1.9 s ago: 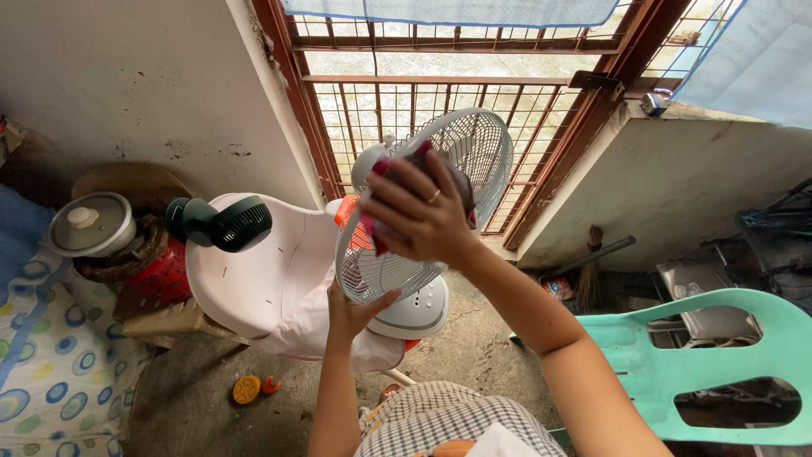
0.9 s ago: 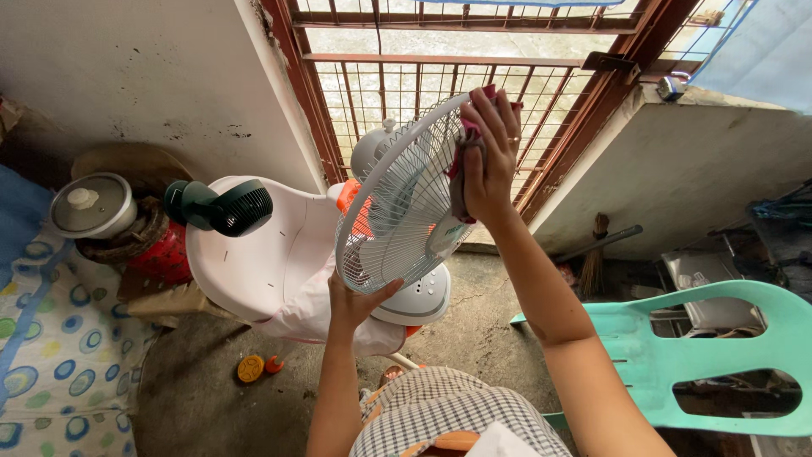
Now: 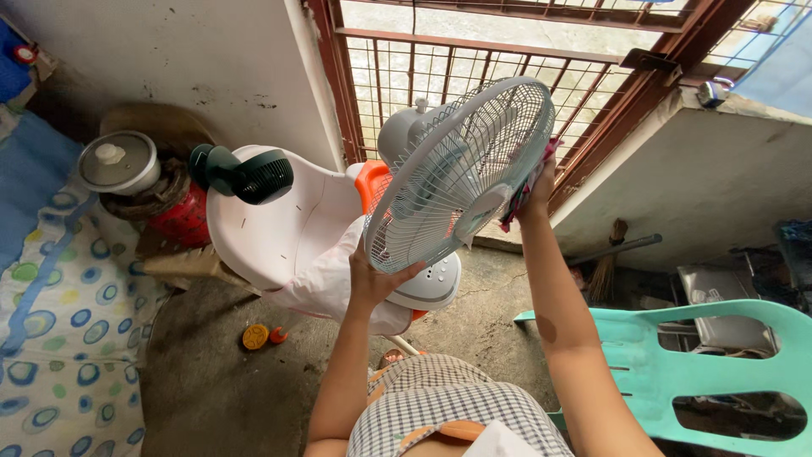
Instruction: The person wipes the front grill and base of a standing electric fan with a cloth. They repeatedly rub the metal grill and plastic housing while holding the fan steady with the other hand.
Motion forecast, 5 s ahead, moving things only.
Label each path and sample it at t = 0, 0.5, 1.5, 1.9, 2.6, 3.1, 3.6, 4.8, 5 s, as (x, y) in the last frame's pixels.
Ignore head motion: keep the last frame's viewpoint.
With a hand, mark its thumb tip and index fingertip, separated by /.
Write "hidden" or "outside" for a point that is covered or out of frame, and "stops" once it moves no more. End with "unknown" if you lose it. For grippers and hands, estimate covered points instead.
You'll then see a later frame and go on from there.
magenta and grey cloth: (528, 185) (472, 242) (419, 275) (433, 251) (423, 242) (440, 278) (452, 277) (427, 290) (389, 277)
left hand: (422, 264)/(395, 226) (418, 261)/(394, 228) (422, 268)/(394, 231) (413, 270)/(393, 239) (352, 257)/(381, 231) (346, 263)/(372, 232) stops
right hand: (555, 153)/(526, 146) (500, 209)/(481, 197) (408, 288)/(432, 263) (410, 268)/(413, 249) (394, 269)/(390, 257) (426, 283)/(407, 277) (437, 280)/(429, 267) (419, 308)/(396, 294) (386, 286)/(369, 280)

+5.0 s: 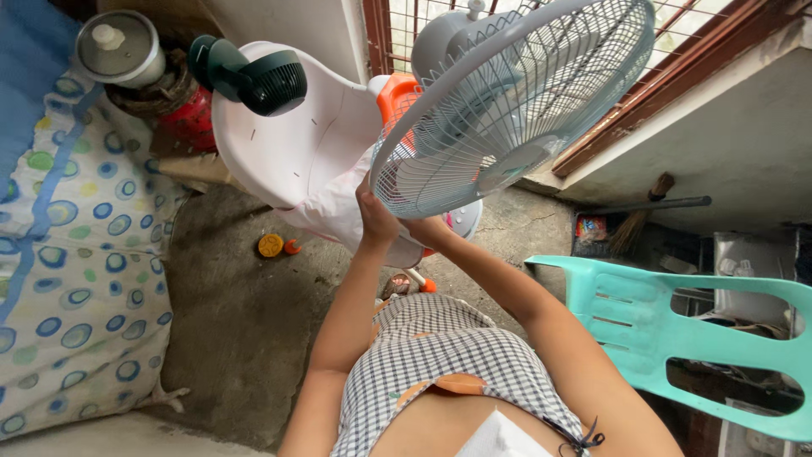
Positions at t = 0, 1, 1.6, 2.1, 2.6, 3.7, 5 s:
magenta and grey cloth: (409, 213) (481, 236) (447, 226) (457, 235) (407, 244) (493, 211) (466, 214)
right hand: (404, 222)/(387, 213) (471, 258)/(449, 258) (442, 233)/(434, 228) (467, 263)/(443, 256) (410, 242)/(392, 233) (503, 215)/(485, 211) (461, 193)/(461, 182)

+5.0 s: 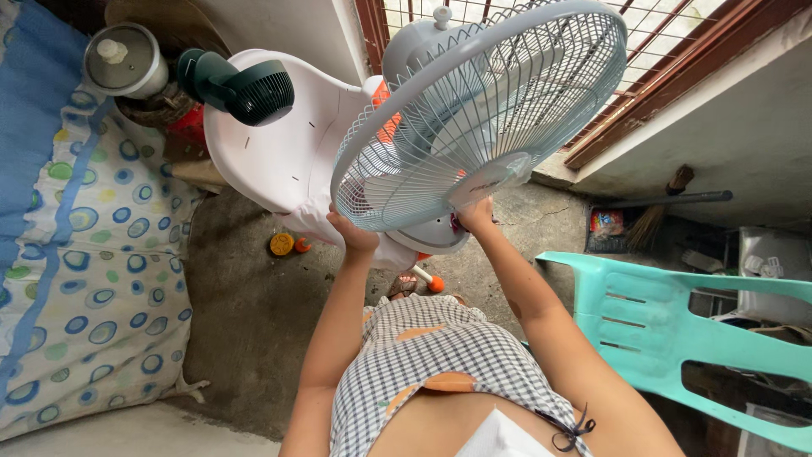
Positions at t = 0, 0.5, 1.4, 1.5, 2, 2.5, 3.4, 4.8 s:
magenta and grey cloth: (461, 218) (469, 219) hidden hidden hidden (415, 233) (476, 228) (468, 234)
right hand: (454, 197)/(455, 186) (450, 197)/(453, 185) (434, 154)/(430, 137) (434, 156)/(430, 138) (384, 198)/(383, 181) (400, 241)/(390, 223) (457, 225)/(449, 219) (451, 240)/(438, 223)

